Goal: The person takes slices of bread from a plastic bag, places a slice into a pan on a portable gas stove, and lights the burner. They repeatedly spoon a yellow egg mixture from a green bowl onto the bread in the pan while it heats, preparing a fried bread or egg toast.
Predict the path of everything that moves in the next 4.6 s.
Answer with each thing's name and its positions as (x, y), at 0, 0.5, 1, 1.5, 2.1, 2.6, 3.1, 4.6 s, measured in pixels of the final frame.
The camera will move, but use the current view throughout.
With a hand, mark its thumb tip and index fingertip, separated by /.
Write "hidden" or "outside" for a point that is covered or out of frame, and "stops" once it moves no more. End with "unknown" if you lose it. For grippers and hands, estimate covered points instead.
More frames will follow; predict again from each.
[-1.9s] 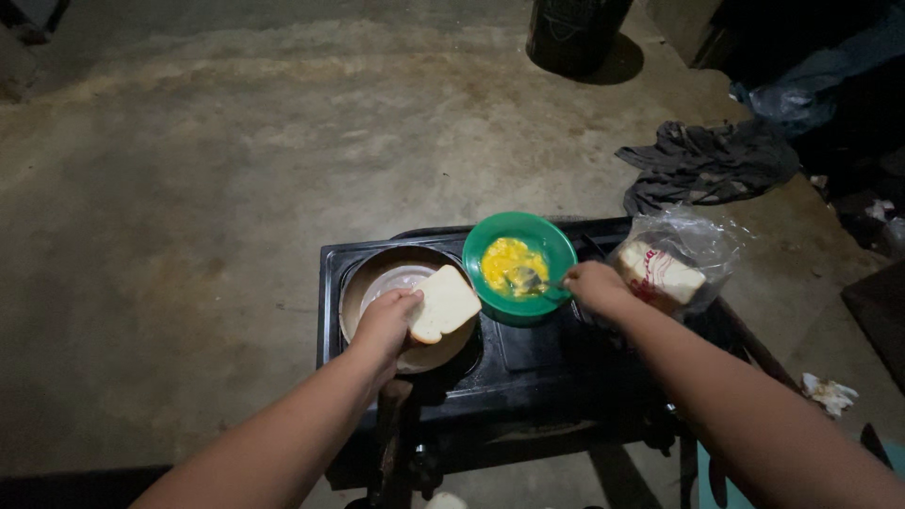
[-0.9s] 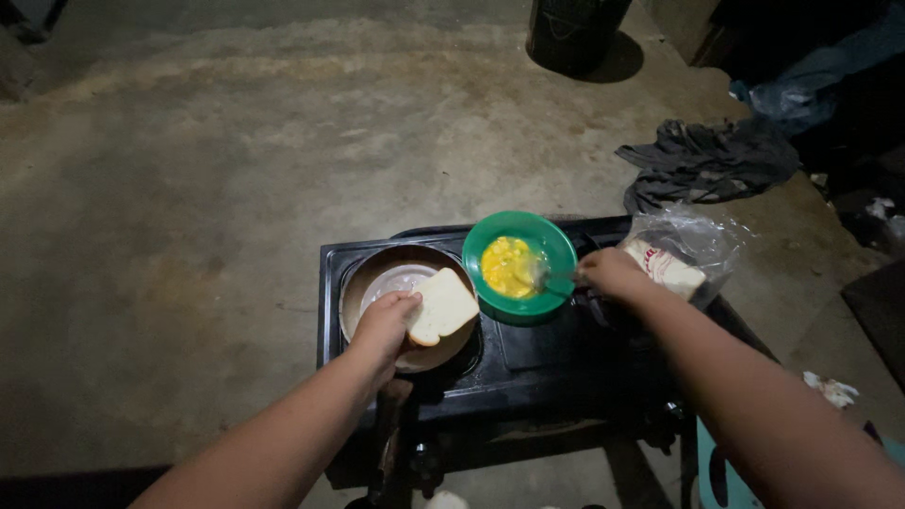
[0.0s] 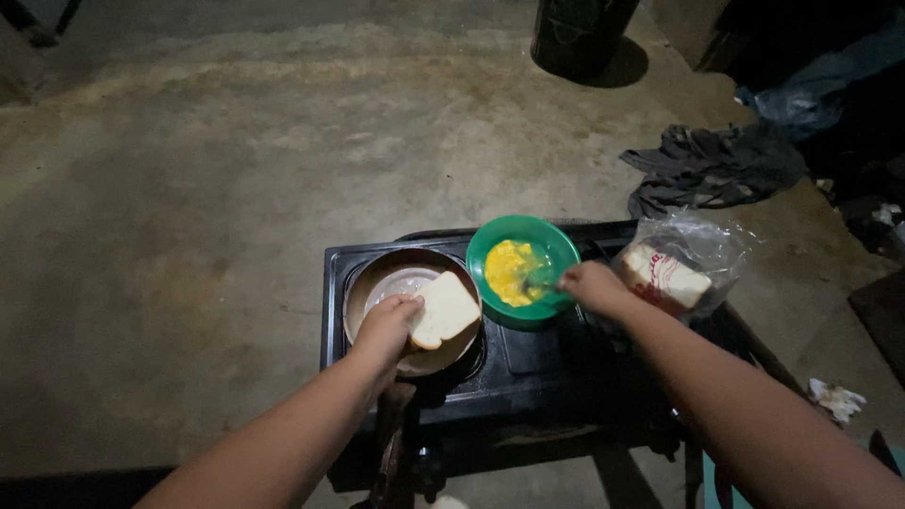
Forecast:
slice of white bread: (444, 310) (445, 309) (442, 310) (432, 306) (439, 321) (434, 319) (434, 319) (508, 236)
brown frying pan: (412, 312) (412, 312) (412, 312) (412, 312) (412, 312) (412, 312) (418, 310) (487, 230)
left hand: (419, 299)/(427, 303) (423, 298)/(430, 299) (418, 299)/(427, 302) (410, 297)/(418, 302) (423, 326)/(413, 307) (369, 309)/(361, 304) (393, 425)/(390, 422) (435, 435)/(451, 455)
right hand: (556, 280)/(559, 278) (558, 284)/(557, 284) (558, 279)/(560, 277) (544, 271)/(546, 268) (555, 281)/(565, 285) (425, 435)/(439, 437) (418, 407)/(418, 417) (508, 354)/(524, 358)

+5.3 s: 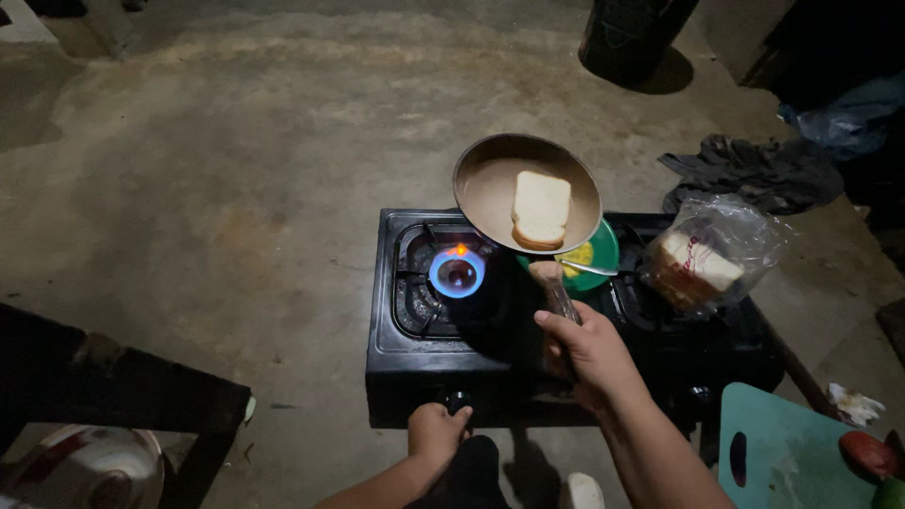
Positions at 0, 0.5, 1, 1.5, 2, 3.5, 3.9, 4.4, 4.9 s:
slice of white bread: (540, 209) (548, 205) (560, 212) (505, 239) (477, 271) (520, 220) (526, 217) (553, 210) (571, 206)
brown frying pan: (526, 194) (534, 187) (544, 199) (490, 229) (462, 263) (505, 204) (512, 201) (544, 193) (563, 190)
left hand: (468, 409)/(457, 432) (467, 413)/(457, 431) (471, 412)/(459, 433) (455, 404)/(436, 431) (449, 412)/(433, 434) (466, 417)/(461, 432) (466, 407)/(463, 431) (460, 403)/(474, 422) (465, 410)/(457, 435)
right hand: (541, 316)/(552, 318) (549, 310)/(560, 315) (552, 317)/(563, 320) (513, 336)/(519, 339) (491, 366)/(501, 371) (530, 327)/(539, 331) (534, 328)/(546, 331) (561, 308)/(566, 311) (574, 302)/(580, 309)

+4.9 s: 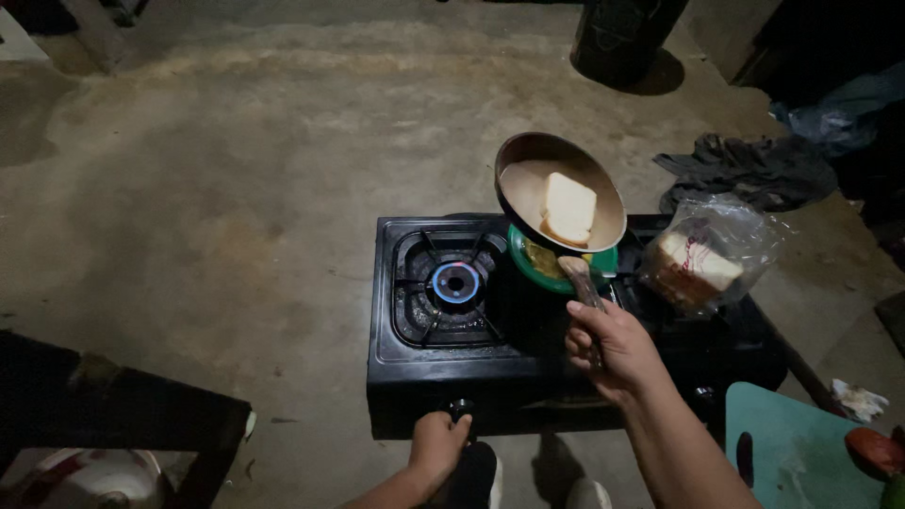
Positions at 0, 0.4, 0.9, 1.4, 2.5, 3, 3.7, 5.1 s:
left hand: (468, 417)/(461, 443) (471, 427)/(459, 445) (465, 409)/(479, 425) (458, 420)/(468, 439) (465, 417)/(469, 439) (465, 419)/(468, 441) (469, 416)/(467, 440) (469, 421)/(468, 447)

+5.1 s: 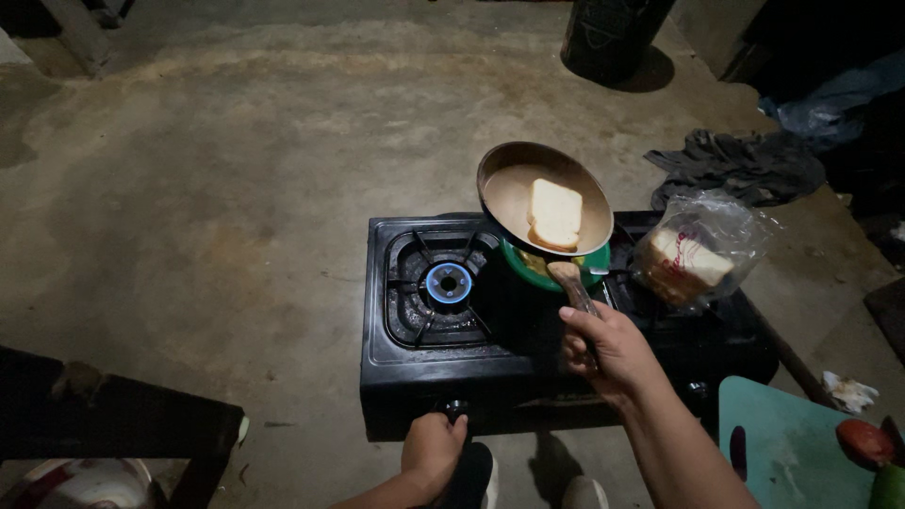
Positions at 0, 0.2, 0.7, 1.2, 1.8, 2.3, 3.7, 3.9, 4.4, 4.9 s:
slice of white bread: (554, 215) (554, 215) (551, 218) (488, 256) (466, 285) (466, 285) (466, 279) (468, 277) (469, 274) (463, 272)
metal spoon: (597, 270) (597, 270) (597, 270) (597, 270) (597, 270) (597, 270) (581, 223) (605, 220) (594, 234) (611, 225)
brown frying pan: (544, 199) (544, 199) (541, 202) (472, 243) (449, 278) stops
left hand: (464, 421)/(464, 447) (464, 421)/(461, 447) (466, 420)/(461, 448) (463, 427)/(436, 454) (439, 427)/(425, 453) (444, 305)/(430, 322) (480, 308)/(456, 281) (487, 312)/(457, 281) (471, 309)/(462, 271) (466, 303)/(464, 281)
right hand: (566, 311)/(571, 313) (565, 311)/(569, 311) (564, 315)/(572, 319) (506, 350)/(518, 357) (474, 388)/(485, 394) (525, 293)/(531, 302) (585, 259)/(586, 254) (597, 255)/(596, 250) (584, 260)/(583, 260) (595, 256)/(595, 255)

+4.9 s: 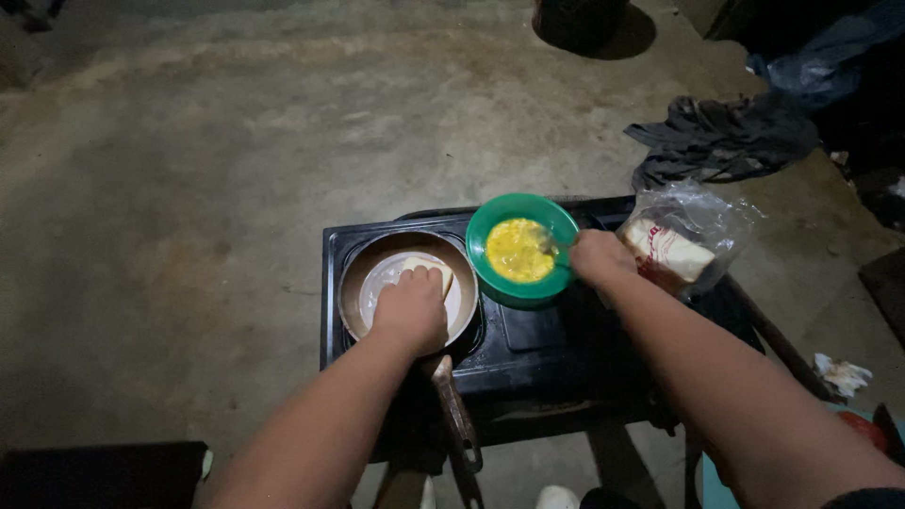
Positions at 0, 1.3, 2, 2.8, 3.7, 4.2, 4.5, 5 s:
metal spoon: (559, 246) (548, 239) (527, 253) (524, 265) (516, 250) (538, 237) (537, 261) (539, 262)
left hand: (434, 313)/(431, 289) (529, 356)/(514, 323) (513, 338)/(488, 310) (411, 311)/(393, 293) (398, 306)/(394, 281) (393, 312)/(390, 291) stops
right hand: (572, 247)/(573, 245) (575, 243)/(568, 240) (543, 270)/(533, 257) (541, 270)/(529, 264) (541, 257)/(529, 249) (558, 244)/(552, 236) (557, 256)/(553, 251) (559, 254)/(551, 251)

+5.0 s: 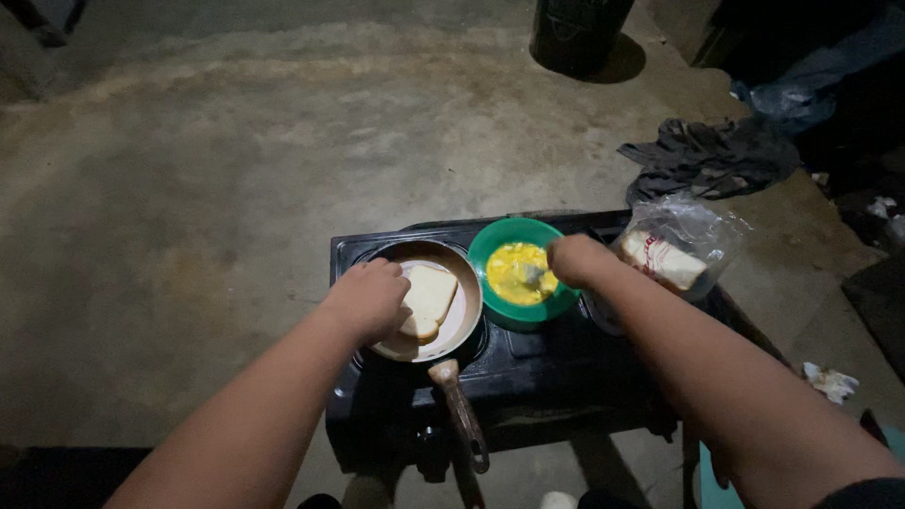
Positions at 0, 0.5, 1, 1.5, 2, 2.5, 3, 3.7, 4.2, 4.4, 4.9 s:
metal spoon: (539, 273) (540, 291) (549, 264) (542, 283) (539, 277) (553, 243) (462, 263) (452, 292) (451, 289) (466, 264) (572, 255)
left hand: (405, 315)/(398, 300) (407, 312)/(399, 295) (403, 309)/(394, 293) (397, 310)/(390, 293) (399, 310)/(390, 293) (405, 308)/(396, 292) (388, 304)/(387, 294) (370, 315)/(368, 301) (372, 312)/(382, 261) (382, 315)/(390, 266) (403, 301)/(423, 244)
right hand: (558, 265)/(550, 263) (560, 294)/(558, 286) (566, 269)/(566, 265) (568, 291)/(560, 283) (553, 281)/(553, 275) (581, 244)/(573, 240) (509, 268)/(491, 261) (478, 315)/(469, 290) (481, 295)/(467, 286) (504, 266)/(494, 262) (596, 263)/(595, 261)

